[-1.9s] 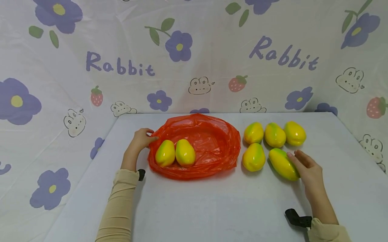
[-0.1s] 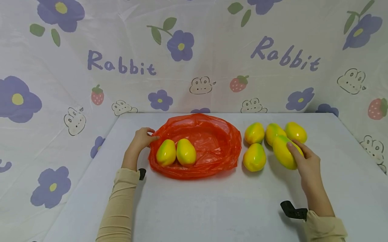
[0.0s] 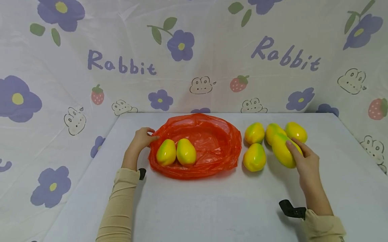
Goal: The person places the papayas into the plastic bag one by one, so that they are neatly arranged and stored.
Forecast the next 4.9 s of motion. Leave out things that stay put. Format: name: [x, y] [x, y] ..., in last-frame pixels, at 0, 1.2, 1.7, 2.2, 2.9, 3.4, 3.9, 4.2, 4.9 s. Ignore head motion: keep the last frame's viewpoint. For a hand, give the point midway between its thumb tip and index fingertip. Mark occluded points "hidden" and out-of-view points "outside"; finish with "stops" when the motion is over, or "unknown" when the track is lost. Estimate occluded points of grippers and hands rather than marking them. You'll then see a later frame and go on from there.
yellow-green papaya: [286, 151] [250, 138] [246, 139] [238, 139] [220, 140] [210, 143] [205, 148] [206, 150] [206, 152]
right hand: [284, 137] [252, 126] [248, 127] [240, 127] [223, 127] [213, 130] [209, 135] stops

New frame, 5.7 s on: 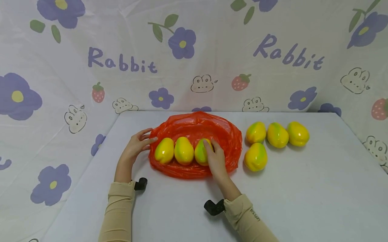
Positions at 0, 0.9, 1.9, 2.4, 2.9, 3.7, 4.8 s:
yellow-green papaya: [256, 157] [256, 157] [256, 157] [256, 157] [254, 157] [254, 156] [249, 143]
right hand: [211, 137] [212, 135] [251, 131] [261, 134] [260, 140] [256, 142] [252, 129]

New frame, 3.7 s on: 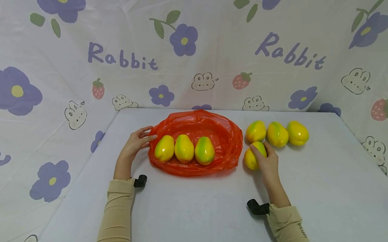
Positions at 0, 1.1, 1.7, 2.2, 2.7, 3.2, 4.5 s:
yellow-green papaya: [255, 155] [251, 142] [233, 136] [223, 138] [221, 143] [223, 146] [224, 150]
right hand: [256, 141] [252, 128] [235, 123] [224, 125] [222, 129] [223, 132] [223, 136]

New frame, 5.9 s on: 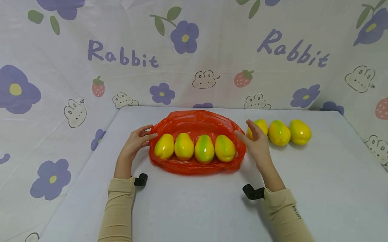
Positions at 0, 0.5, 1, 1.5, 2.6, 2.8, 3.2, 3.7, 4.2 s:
right hand: [242, 125] [258, 120] [275, 116] [293, 115] [297, 124] [296, 124] [296, 125] [299, 125] [303, 122]

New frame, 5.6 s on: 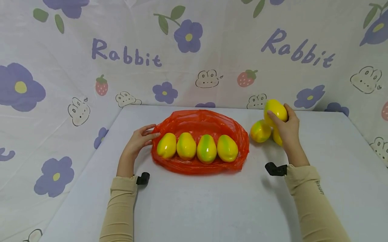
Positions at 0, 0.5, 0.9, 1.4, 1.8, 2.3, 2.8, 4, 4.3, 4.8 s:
yellow-green papaya: [275, 113] [256, 110] [238, 112] [220, 116] [209, 118] [196, 122] [188, 124] [176, 125] stops
right hand: [274, 108] [256, 106] [239, 107] [222, 111] [211, 113] [199, 116] [191, 118] [184, 118] [182, 119] [185, 122]

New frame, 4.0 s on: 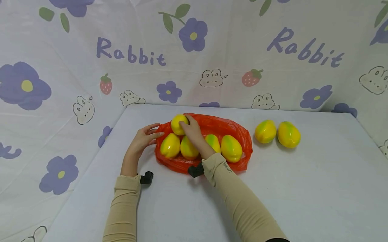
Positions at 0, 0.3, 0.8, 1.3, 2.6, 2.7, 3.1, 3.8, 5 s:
right hand: [188, 118] [186, 118] [188, 122] [188, 120] [208, 109] [211, 109] [219, 108] [243, 108] [282, 115]

